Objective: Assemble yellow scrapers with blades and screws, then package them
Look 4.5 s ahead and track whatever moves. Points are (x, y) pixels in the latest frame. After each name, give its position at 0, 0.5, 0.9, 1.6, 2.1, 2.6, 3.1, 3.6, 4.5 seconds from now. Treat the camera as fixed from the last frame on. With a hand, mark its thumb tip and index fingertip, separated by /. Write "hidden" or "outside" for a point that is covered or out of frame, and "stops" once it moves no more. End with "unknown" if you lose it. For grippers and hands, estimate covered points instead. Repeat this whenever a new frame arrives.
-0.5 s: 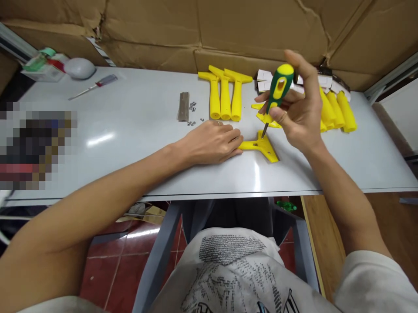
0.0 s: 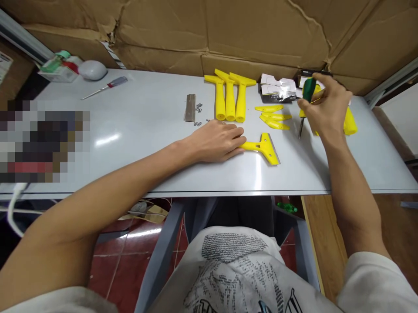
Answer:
green and yellow screwdriver: (291, 114) (292, 116) (292, 123) stops
assembled yellow scraper: (250, 146) (249, 146) (247, 145) (217, 57) (201, 82) (218, 84) (224, 81) (248, 90) (277, 134)
black and white packaging card: hidden hidden hidden (300, 50) (250, 118) (267, 107) (254, 117) (251, 128) (264, 111)
left hand: (243, 146)/(236, 142) (244, 147)/(237, 142) (243, 145)/(242, 143) (228, 73)/(225, 96) (221, 70)/(215, 76) (219, 76)/(210, 75) (222, 90)/(216, 78) (249, 108)/(242, 105) (248, 113)/(234, 124)

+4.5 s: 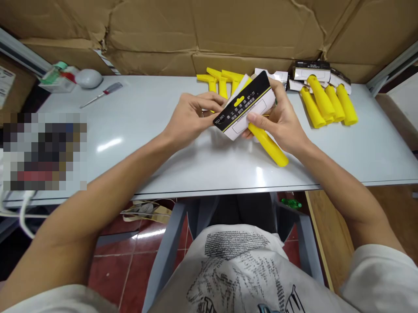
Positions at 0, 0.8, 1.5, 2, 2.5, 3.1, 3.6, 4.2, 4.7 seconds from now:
assembled yellow scraper: (257, 130) (291, 106) (333, 100) (332, 98) (330, 94) stops
black and white packaging card: (244, 106) (273, 62) (319, 71) stops
yellow scraper handle: (235, 85) (235, 85) (235, 85) (235, 85) (235, 85) (233, 93) (255, 51) (218, 76) (237, 136)
left hand: (237, 109)/(226, 122) (221, 91)/(216, 83) (222, 103)/(217, 91) (213, 103)/(209, 97) (226, 127)/(228, 103) (227, 117)/(231, 103) (228, 117)/(230, 101) (242, 92)/(233, 86) (227, 138)/(234, 134)
right hand: (246, 114)/(254, 80) (279, 94)/(276, 69) (321, 79)/(324, 71) (302, 71)/(296, 71) (238, 115)/(234, 90) (236, 97)/(236, 94) (268, 77)/(264, 80) (236, 156)/(230, 151) (256, 105)/(258, 105)

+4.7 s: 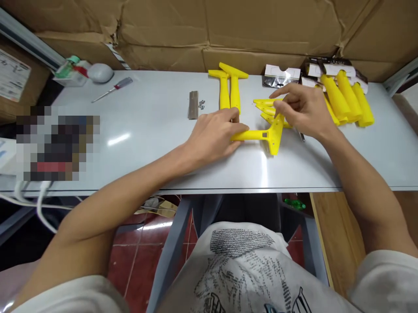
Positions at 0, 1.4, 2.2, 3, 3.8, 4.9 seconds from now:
yellow scraper handle: (247, 136) (238, 146) stops
metal scraper blade: hidden (196, 104) (193, 106) (239, 104) (264, 107) (252, 106)
left hand: (235, 137)/(242, 134) (196, 106)/(194, 107) (199, 105)/(189, 107) (253, 101)/(229, 109) (263, 121)/(244, 121) (242, 116)/(235, 81)
right hand: (267, 105)/(268, 104) (263, 113)/(265, 123) (259, 118)/(261, 125) (239, 132)/(246, 119) (266, 100)/(273, 108) (259, 108)/(264, 101)

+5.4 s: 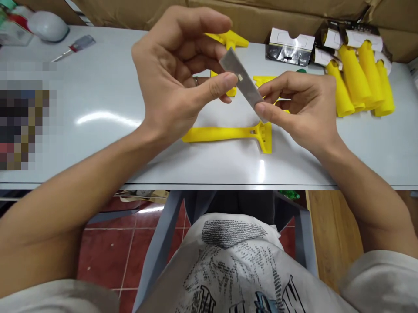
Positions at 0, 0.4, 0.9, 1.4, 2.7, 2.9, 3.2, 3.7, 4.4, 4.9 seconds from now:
yellow scraper handle: (230, 133) (230, 133) (230, 133) (230, 133) (230, 133) (230, 133) (230, 133) (217, 125) (212, 122) (212, 120)
metal scraper blade: (244, 83) (244, 84) (246, 93) (249, 102) (259, 129) (260, 128) (259, 127) (258, 123) (256, 120) (260, 108)
yellow plastic clamp plate: hidden hidden hidden hidden hidden (277, 101) (276, 101) (292, 76) (272, 97) (271, 98)
left hand: (234, 86)/(234, 27) (248, 73)/(230, 37) (241, 80)/(234, 38) (254, 97)/(241, 65) (234, 112)/(232, 111) (234, 105)/(237, 105) (241, 135)/(259, 132) (235, 124)/(257, 127) (240, 122)/(251, 125) (241, 119)/(260, 115)
right hand: (242, 107)/(255, 100) (242, 115)/(252, 103) (237, 143)/(240, 106) (236, 112)/(250, 108) (261, 124)/(258, 115) (280, 100)/(273, 90) (281, 104)/(278, 97) (283, 88)/(279, 70) (274, 107)/(279, 82) (274, 105)/(280, 88)

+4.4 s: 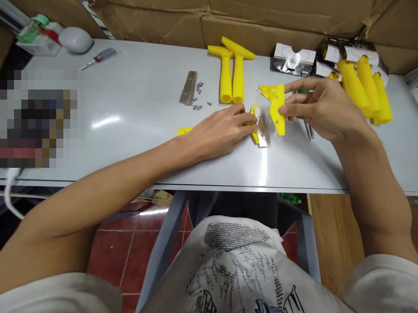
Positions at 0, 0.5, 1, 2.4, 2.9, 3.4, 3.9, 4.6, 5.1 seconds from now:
yellow scraper handle: (222, 129) (223, 128) (227, 128) (225, 120) (228, 121) (224, 120) (223, 118) (222, 118) (174, 67)
metal scraper blade: (261, 127) (265, 117) (268, 127) (265, 113) (268, 113) (265, 114) (264, 109) (262, 111) (205, 28)
yellow plastic clamp plate: (276, 107) (275, 107) (271, 109) (256, 112) (259, 113) (257, 113) (255, 108) (254, 111) (196, 34)
left hand: (246, 129)/(255, 132) (247, 126)/(264, 122) (248, 123)/(260, 120) (257, 131)/(263, 87) (256, 129)/(264, 104) (260, 119)/(251, 110) (262, 115)/(249, 97) (259, 115)/(243, 95) (198, 31)/(184, 19)
right hand: (278, 116)/(283, 94) (278, 114)/(284, 99) (262, 111)/(275, 99) (252, 113)/(256, 114) (252, 118)/(266, 115) (251, 117)/(259, 117) (252, 112)/(264, 118) (252, 112)/(260, 115) (259, 112)/(250, 118)

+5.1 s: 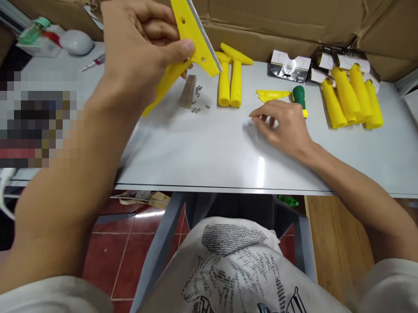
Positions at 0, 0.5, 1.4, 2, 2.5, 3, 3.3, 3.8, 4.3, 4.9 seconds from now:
yellow scraper handle: (173, 70) (168, 72) (170, 71) (174, 71) (173, 74) (169, 72) (171, 71) (171, 67) (163, 65) (166, 65)
metal scraper blade: (204, 33) (190, 28) (197, 39) (198, 38) (194, 37) (192, 35) (192, 32) (190, 30) (177, 23) (189, 27)
yellow plastic clamp plate: (195, 38) (183, 33) (190, 43) (190, 42) (188, 43) (185, 39) (185, 37) (183, 35) (171, 29) (180, 31)
small metal screw: (198, 110) (198, 110) (197, 110) (197, 115) (221, 129) stops
small metal screw: (208, 107) (208, 107) (208, 107) (208, 107) (208, 107) (208, 110) (208, 112) (226, 130) (234, 131) (234, 131)
small metal screw: (193, 110) (193, 110) (193, 110) (193, 110) (193, 110) (193, 110) (193, 110) (193, 110) (191, 107) (237, 112)
left hand: (197, 36)/(183, 24) (188, 28)/(169, 26) (184, 54)/(160, 25) (193, 52)/(167, 29) (204, 54)/(174, 37) (204, 47)/(172, 37) (197, 51)/(169, 31) (201, 38)/(169, 34) (193, 28)/(157, 29) (195, 38)/(159, 20)
right hand: (256, 115)/(248, 121) (218, 99)/(214, 114) (208, 106)/(213, 114) (207, 108)/(206, 120) (229, 120)/(227, 130) unknown

